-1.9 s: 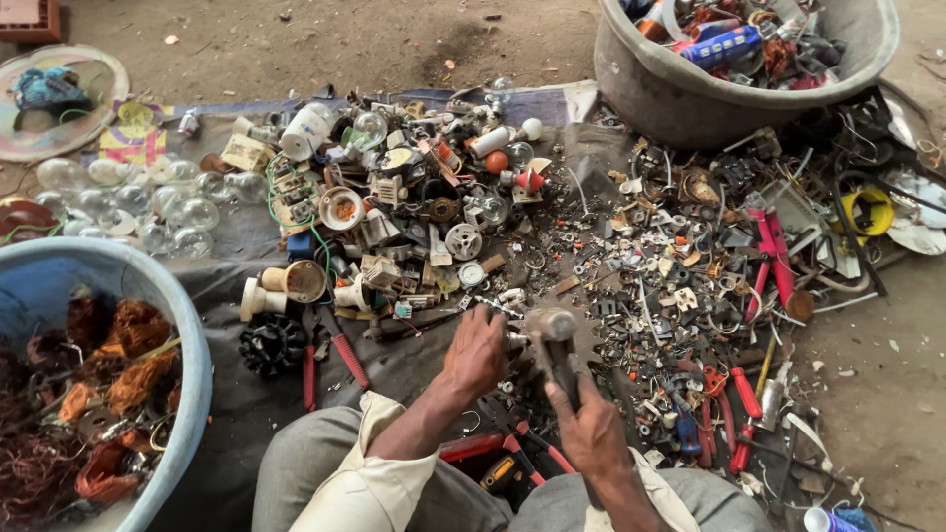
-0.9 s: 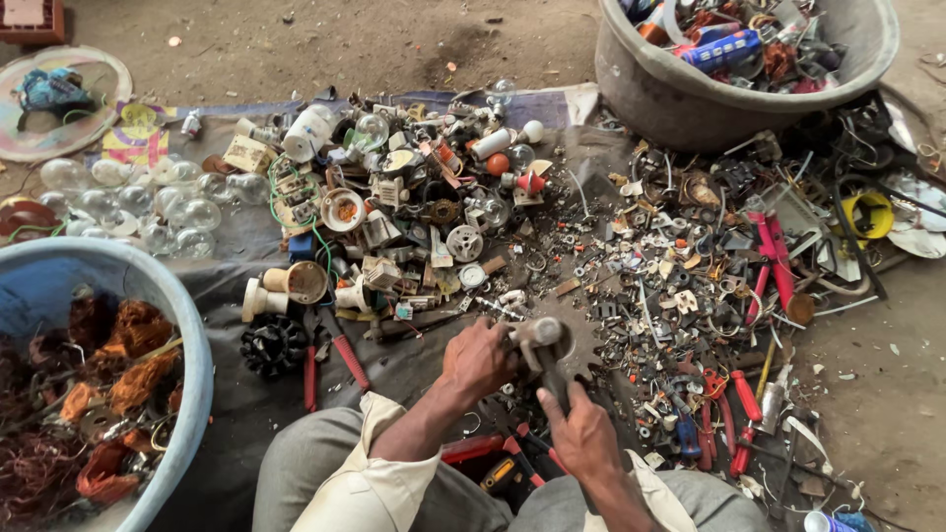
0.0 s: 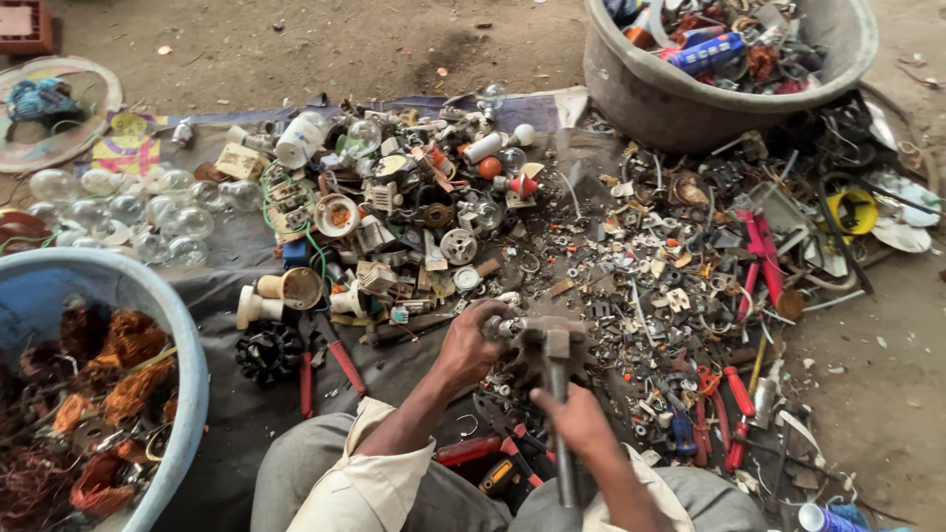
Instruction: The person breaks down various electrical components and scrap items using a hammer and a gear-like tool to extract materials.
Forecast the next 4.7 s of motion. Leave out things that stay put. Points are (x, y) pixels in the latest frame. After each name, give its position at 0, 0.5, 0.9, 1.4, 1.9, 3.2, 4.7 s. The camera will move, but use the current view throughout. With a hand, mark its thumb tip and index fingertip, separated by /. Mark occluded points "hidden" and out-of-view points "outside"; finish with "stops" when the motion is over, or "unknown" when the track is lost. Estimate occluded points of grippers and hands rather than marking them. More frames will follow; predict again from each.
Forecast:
clear glass light bulb: (500, 328) (526, 360) (526, 364) (499, 369) (501, 348) hidden (236, 221)
metal bulb cap: (516, 325) (545, 358) (546, 364) (569, 358) (542, 347) (543, 349) hidden
left hand: (510, 341)/(509, 318) (533, 383)/(532, 342) (525, 387)/(521, 372) (506, 361)/(533, 362) (505, 368)/(507, 328) (464, 339)/(462, 329) (264, 197)/(254, 200)
right hand: (533, 392)/(546, 405) (536, 365)/(539, 351) (541, 370)/(538, 359) (581, 370)/(568, 349) (548, 355)/(539, 339) (534, 362)/(532, 338) (536, 381)/(548, 363)

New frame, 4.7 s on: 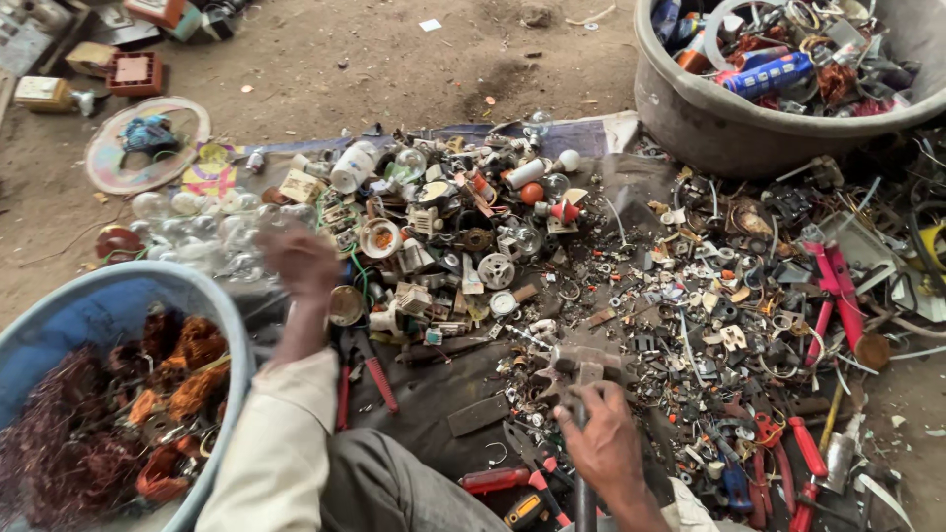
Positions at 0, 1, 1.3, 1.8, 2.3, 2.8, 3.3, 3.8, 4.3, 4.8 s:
clear glass light bulb: hidden (484, 372) (513, 366) (518, 378) stops
metal bulb cap: hidden (500, 357) (532, 363) (535, 373) (536, 369) stops
left hand: (306, 219)/(298, 221) (488, 368)/(479, 348) (524, 378)/(515, 354) (529, 388)/(527, 361) (525, 385)/(526, 357) (534, 388)/(526, 362) (528, 385)/(524, 361) (521, 361)/(517, 367) stops
right hand: (558, 412)/(574, 394) (561, 419)/(586, 387) (567, 413)/(565, 409) (574, 431)/(588, 411) (571, 429)/(587, 414) (590, 429)/(601, 406) (568, 426)/(583, 403) (570, 421)/(582, 418) (576, 431)/(596, 401) (565, 422)/(579, 417)

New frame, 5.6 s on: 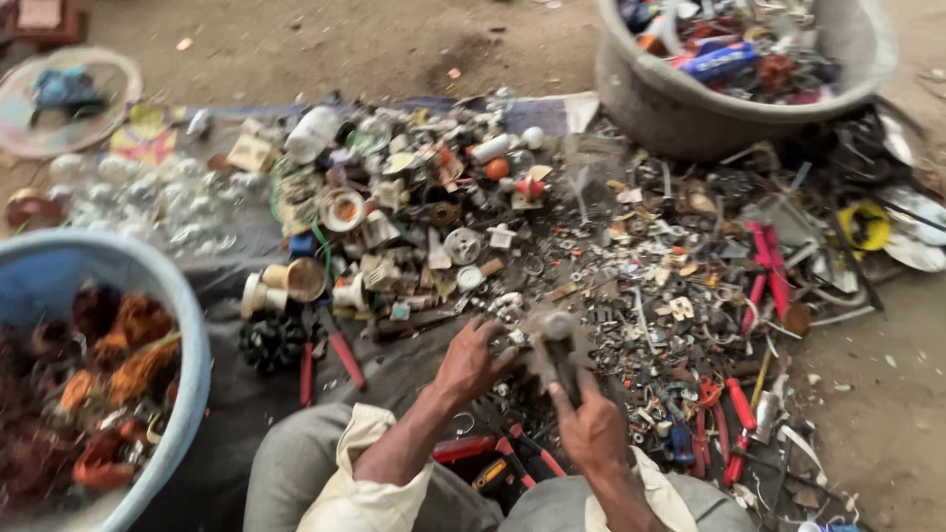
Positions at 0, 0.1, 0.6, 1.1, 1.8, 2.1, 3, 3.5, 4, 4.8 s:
metal hammer: (562, 364) (569, 358) (557, 365) (553, 359) (559, 357) (556, 365) (558, 382) stops
metal bulb cap: (519, 332) (519, 331) (518, 336) (517, 341) (517, 339) (517, 342) (521, 353) (571, 339) (534, 342) (519, 324)
left hand: (515, 349)/(505, 327) (515, 355)/(506, 326) (495, 350)/(504, 326) (508, 359)/(505, 332) (507, 339)/(509, 338) (507, 345)/(504, 329) (515, 365)/(520, 313) (487, 364)/(486, 339) (529, 358)/(537, 329) (514, 339)/(518, 322)
right hand: (554, 385)/(573, 364) (564, 380)/(583, 356) (549, 389)/(569, 360) (549, 382)/(562, 366) (552, 380)/(563, 372) (548, 381)/(552, 368) (523, 359)/(527, 349) (583, 335)/(579, 331) (545, 347)/(540, 337) (558, 371)/(590, 357)

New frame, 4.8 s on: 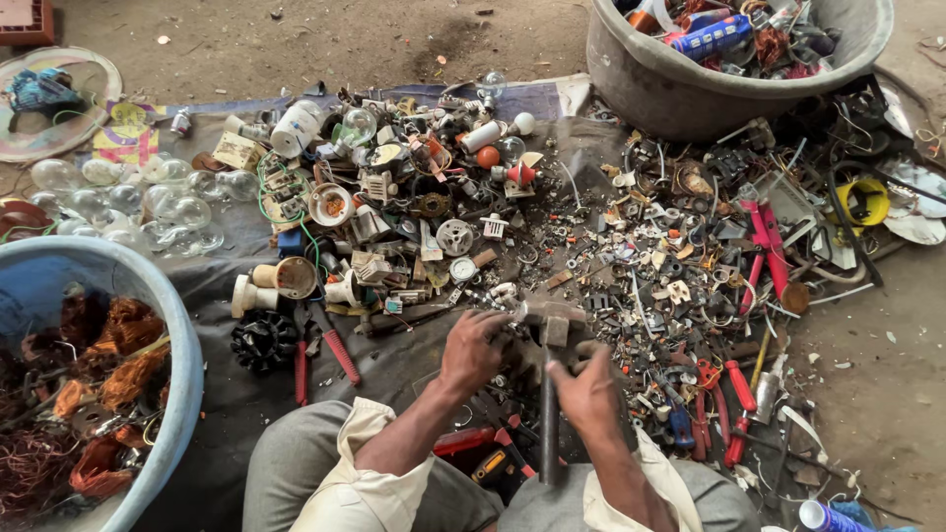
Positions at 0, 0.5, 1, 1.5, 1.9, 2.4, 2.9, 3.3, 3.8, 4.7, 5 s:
metal hammer: (551, 374) (565, 353) (558, 346) (553, 350) (556, 349) (561, 346) (573, 345) (555, 369) (557, 377) (562, 370) (562, 363)
metal bulb cap: (513, 319) (514, 322) (505, 317) (504, 322) (503, 320) (505, 319) (506, 319) (508, 313) (553, 345) hidden hidden
left hand: (508, 335)/(512, 317) (504, 329)/(498, 289) (496, 327)/(489, 293) (496, 322)/(490, 294) (497, 326)/(492, 303) (512, 327)/(511, 311) (505, 327)/(503, 311) (507, 325)/(501, 303) (483, 361)/(488, 326) (266, 217)/(234, 195) (241, 173)/(207, 161)
right hand: (553, 366)/(585, 351) (549, 381)/(560, 358) (552, 380)/(576, 342) (547, 383)/(569, 345) (553, 384)/(576, 342) (553, 385)/(573, 351) (564, 376)/(580, 345) (540, 373)/(565, 355) (545, 348)/(553, 331) (540, 371)/(556, 348) (537, 370)/(550, 347)

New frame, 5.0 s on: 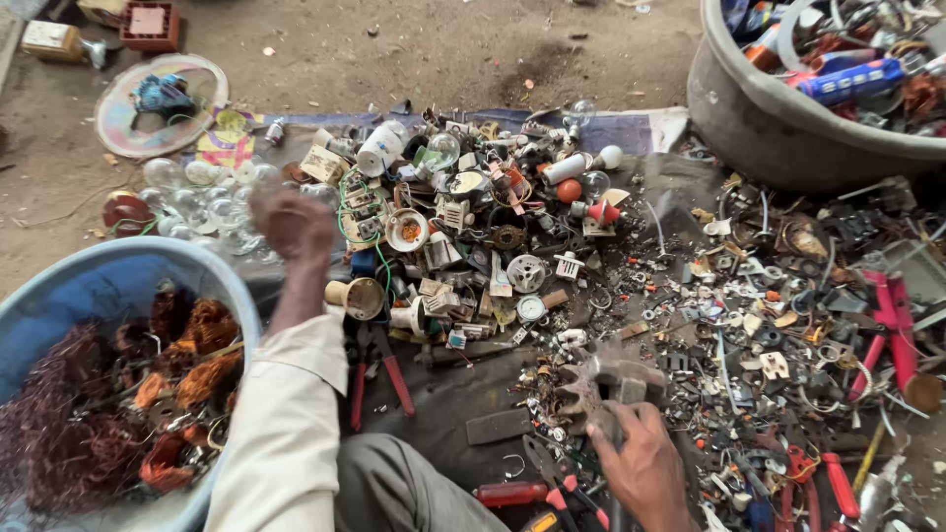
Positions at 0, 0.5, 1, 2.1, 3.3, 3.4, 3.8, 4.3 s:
metal hammer: (624, 426) (629, 420) (611, 422) (635, 415) (625, 409) (608, 405) (611, 406) (626, 410)
clear glass light bulb: (439, 152) (484, 272) (529, 391) (542, 373) (542, 379) (540, 378) (555, 386) (550, 383)
metal bulb cap: hidden hidden (553, 388) (566, 366) (566, 371) (561, 369) (565, 369) (571, 369)
left hand: (310, 191)/(280, 177) (454, 139)/(454, 126) (539, 392)/(523, 361) (537, 364)/(539, 347) (545, 365)/(542, 350) (544, 372)/(545, 355) (549, 397)/(564, 352) (546, 394)/(555, 355)
right hand: (594, 431)/(611, 406) (589, 424)/(604, 403) (594, 431)/(627, 404) (613, 441)/(632, 414) (606, 431)/(628, 403) (601, 436)/(620, 410) (603, 434)/(621, 417) (615, 434)/(641, 404)

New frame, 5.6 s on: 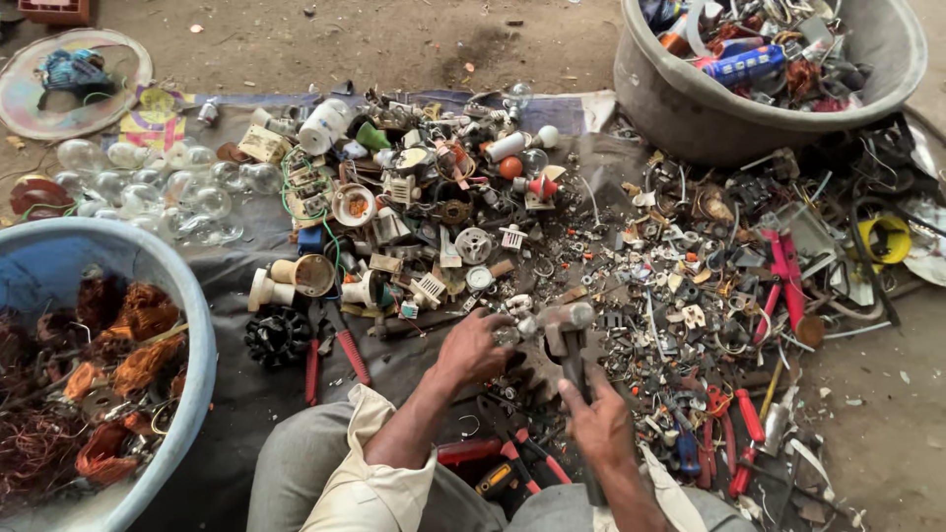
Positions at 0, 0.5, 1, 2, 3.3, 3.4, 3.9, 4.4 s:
metal hammer: (573, 364) (582, 378) (574, 380) (566, 373) (548, 378) (560, 373) (573, 363) (578, 363)
clear glass light bulb: (507, 334) (455, 310) (248, 196) hidden hidden hidden hidden hidden
left hand: (511, 351)/(513, 325) (462, 320)/(465, 303) (273, 188)/(261, 190) (519, 340)/(515, 302) (508, 331)/(513, 300) (514, 346)/(523, 311) (513, 347)/(515, 284) (513, 327)/(514, 315)
right hand: (565, 386)/(575, 365) (575, 371)/(567, 381) (567, 370)/(563, 383) (557, 365)/(552, 378) (535, 387)/(552, 370) (552, 381)/(548, 370) (563, 395)/(581, 358) (570, 382)/(571, 368)

